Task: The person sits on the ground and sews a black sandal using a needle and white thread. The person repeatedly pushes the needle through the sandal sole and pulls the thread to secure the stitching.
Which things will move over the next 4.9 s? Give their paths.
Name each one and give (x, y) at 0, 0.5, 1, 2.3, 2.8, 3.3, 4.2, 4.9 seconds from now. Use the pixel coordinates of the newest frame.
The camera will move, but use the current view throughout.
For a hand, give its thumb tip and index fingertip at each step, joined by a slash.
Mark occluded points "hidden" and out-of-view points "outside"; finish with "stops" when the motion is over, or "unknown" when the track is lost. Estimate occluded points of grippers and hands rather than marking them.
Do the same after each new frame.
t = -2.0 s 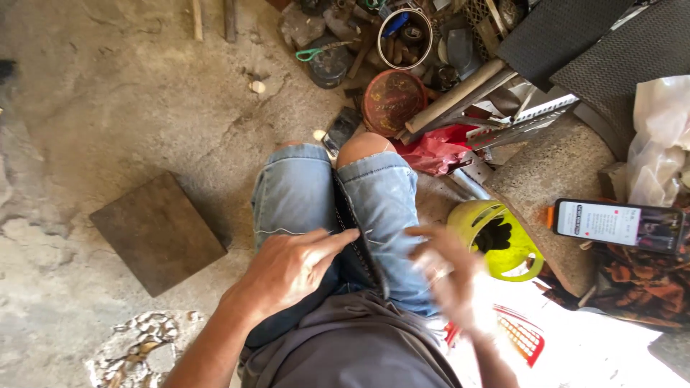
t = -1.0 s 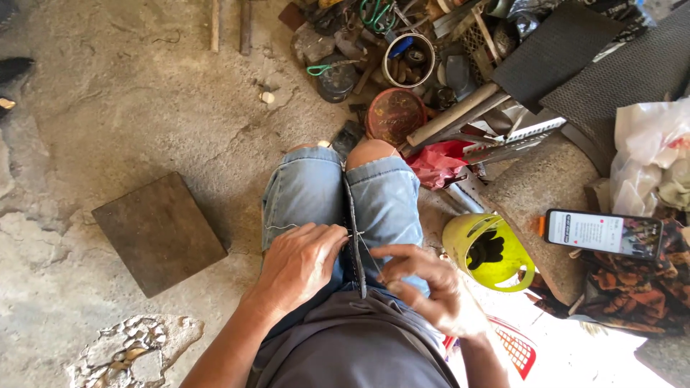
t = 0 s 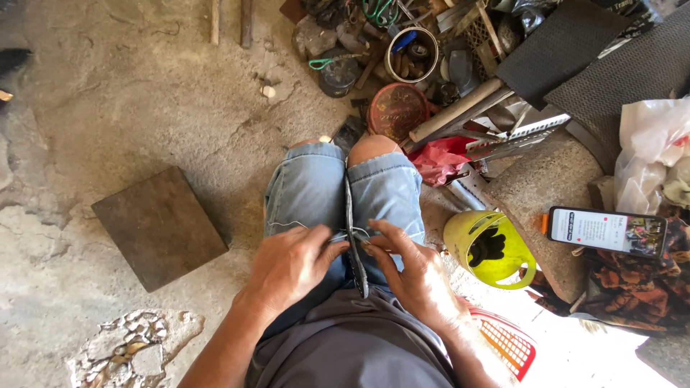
black sandal sole with white stitching: (355, 235) (355, 235) (372, 220) (370, 215) (360, 221) (352, 229) (360, 232) (368, 214)
sewing needle (hooked awl): (341, 236) (334, 234) (327, 232) (378, 228) hidden hidden (356, 270) (387, 263)
white thread: (289, 224) (305, 226) (281, 227) (287, 231) (319, 246) (297, 255) (296, 248) (298, 243)
left hand: (346, 246)/(321, 248) (345, 262)/(320, 255) (332, 236)/(327, 232) (379, 231)/(380, 227) (355, 278)/(331, 293) (239, 298)/(236, 297) (346, 263)/(356, 241) (368, 261)/(387, 230)
right hand: (370, 253)/(371, 224) (415, 283)/(412, 299) (408, 246)/(398, 227) (409, 245)/(399, 231) (378, 251)/(376, 237) (337, 278)/(356, 242) (394, 241)/(399, 245) (415, 244)/(400, 229)

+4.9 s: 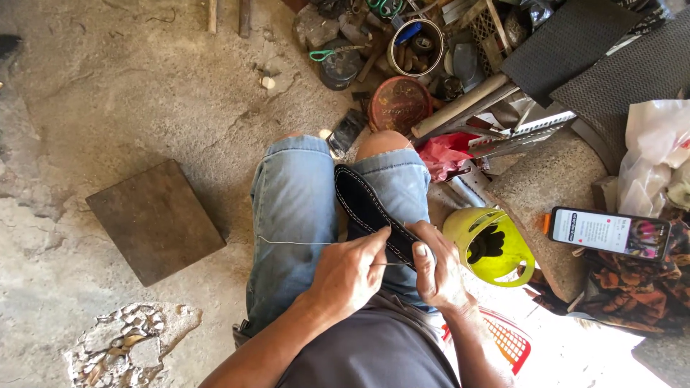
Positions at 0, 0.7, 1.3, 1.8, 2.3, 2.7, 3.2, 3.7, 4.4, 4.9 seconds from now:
black sandal sole with white stitching: (372, 213) (387, 213) (387, 213) (388, 212) (379, 209) (379, 208) (377, 211) (376, 212) (357, 226) (357, 226)
sewing needle (hooked awl): (390, 264) (368, 222) (401, 227) (401, 226) (385, 224) (387, 221) (386, 223) (373, 222) (354, 222) (357, 224)
white thread: (300, 242) (284, 244) (301, 245) (301, 245) (275, 242) (276, 245) (271, 235) (274, 240) (325, 232) (363, 225)
left hand: (371, 261)/(390, 230) (347, 243)/(357, 228) (375, 257)/(395, 229) (373, 255)/(394, 229) (360, 252)/(378, 225) (360, 250)/(380, 222) (358, 241)/(385, 225) (364, 247)/(394, 226) (327, 233)/(347, 228) (350, 228)/(343, 232)
right hand: (420, 246)/(403, 229) (424, 231)/(418, 242) (425, 230)/(416, 238) (425, 230)/(415, 238) (400, 236)/(395, 231) (405, 231)/(397, 231) (398, 243)/(398, 227) (397, 248)/(401, 231) (396, 242)/(387, 237) (370, 235)/(371, 228)

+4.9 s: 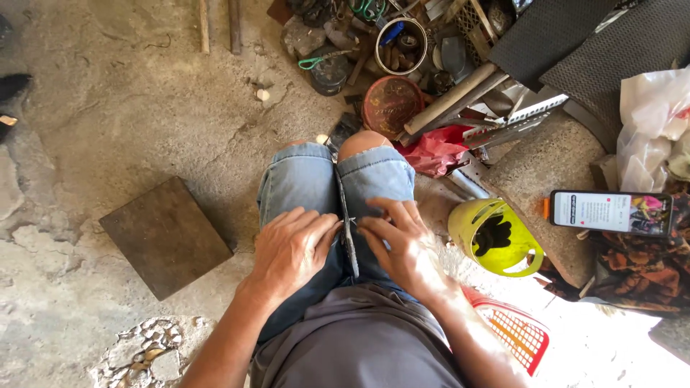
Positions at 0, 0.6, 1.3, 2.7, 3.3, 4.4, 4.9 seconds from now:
black sandal sole with white stitching: (347, 222) (347, 222) (347, 222) (364, 210) (362, 214) (359, 215) (358, 218)
sewing needle (hooked awl): (347, 220) (343, 221) hidden (372, 234) hidden (359, 259) (367, 260)
white thread: (354, 221) (352, 224) (329, 231) (270, 254) (308, 251) (288, 234) (289, 234)
left hand: (340, 224)/(334, 229) (338, 229)/(332, 228) (352, 249)/(320, 248) (364, 228)/(350, 241) (262, 288)/(259, 297) (342, 255)/(348, 255) (349, 263)/(356, 256)
right hand: (361, 230)/(361, 223) (361, 235)/(356, 216) (427, 273)/(414, 292) (400, 231)/(396, 236) (376, 233)/(378, 236) (377, 238)/(380, 240) (406, 259)/(386, 220)

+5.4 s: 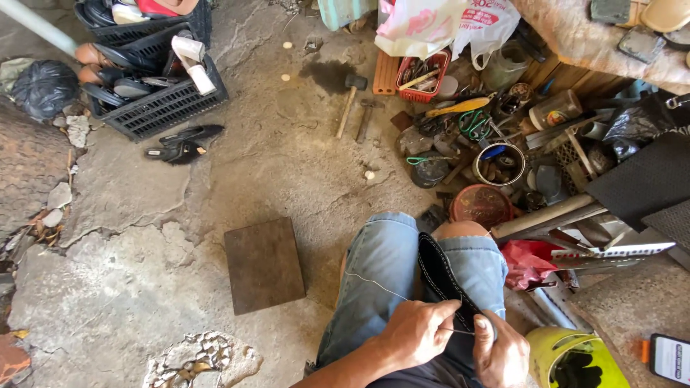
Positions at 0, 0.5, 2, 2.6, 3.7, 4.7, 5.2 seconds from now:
black sandal sole with white stitching: (448, 286) (464, 286) (454, 273) (457, 276) (486, 256) (481, 257) (494, 253)
sewing needle (hooked awl): (459, 331) (435, 283) (485, 279) (461, 286) (457, 282) (485, 284) (479, 311)
white thread: (377, 285) (381, 286) (379, 283) (380, 280) (442, 278) (396, 274) (393, 282)
left hand: (441, 329)/(460, 307) (414, 311)/(426, 282) (478, 298)/(473, 295) (462, 296)/(470, 297) (429, 294)/(442, 284) (454, 297)/(468, 285) (455, 314)/(471, 307)
right hand: (481, 322)/(478, 314) (495, 319)/(488, 339) (493, 309)/(486, 329) (484, 301)/(482, 306) (523, 305)/(504, 311) (517, 307)/(501, 319) (527, 308)/(508, 305)

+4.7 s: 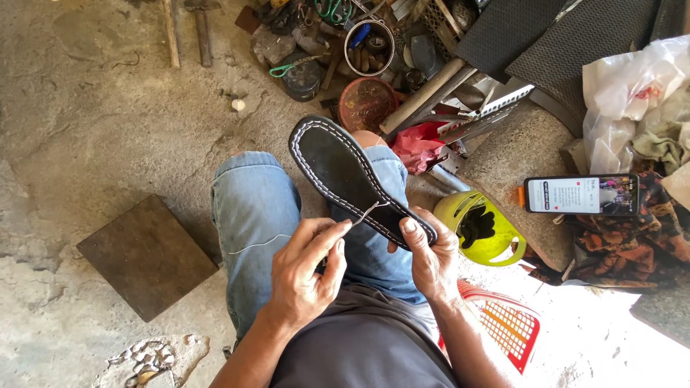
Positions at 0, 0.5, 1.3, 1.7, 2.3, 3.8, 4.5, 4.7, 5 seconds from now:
black sandal sole with white stitching: (357, 181) (369, 171) (379, 169) (366, 177) (353, 186) (348, 202) (352, 202) stops
sewing needle (hooked awl): (365, 213) (368, 242) (355, 246) (330, 232) (366, 222) (359, 193) (361, 193) (359, 207) (365, 212)
white thread: (262, 244) (266, 251) (336, 235) (330, 198) (376, 215) (271, 216) (272, 215) (289, 213) (291, 212)
left hand: (337, 240)/(349, 222) (345, 256)/(360, 242) (330, 264)/(340, 254) (308, 254)/(317, 237) (340, 245)/(347, 227) (352, 215)/(350, 210) (357, 217)/(353, 201) (340, 239)/(349, 210) (342, 247)/(357, 219)
right hand: (406, 220)/(395, 235) (414, 217)/(399, 216) (429, 219)/(414, 218) (418, 221)/(403, 230) (405, 229)/(394, 232) (379, 222)/(378, 227) (383, 219)/(386, 224) (387, 216)/(396, 235) (388, 215)/(398, 234)

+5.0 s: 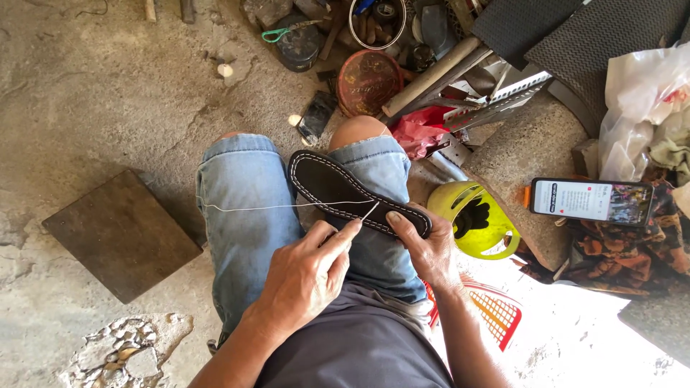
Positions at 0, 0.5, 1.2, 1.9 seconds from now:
black sandal sole with white stitching: (356, 196) (356, 195) (341, 205) (339, 202)
sewing needle (hooked awl): (369, 212) (367, 212) (340, 216) hidden
white thread: (286, 206) (286, 205) (272, 206) (265, 208)
left hand: (342, 249)/(360, 220) (342, 249)/(359, 221) (307, 244)/(334, 220) (328, 240)/(351, 210)
right hand: (392, 214)/(402, 235) (391, 216)/(405, 239) (354, 234)/(357, 221) (358, 235)/(364, 214)

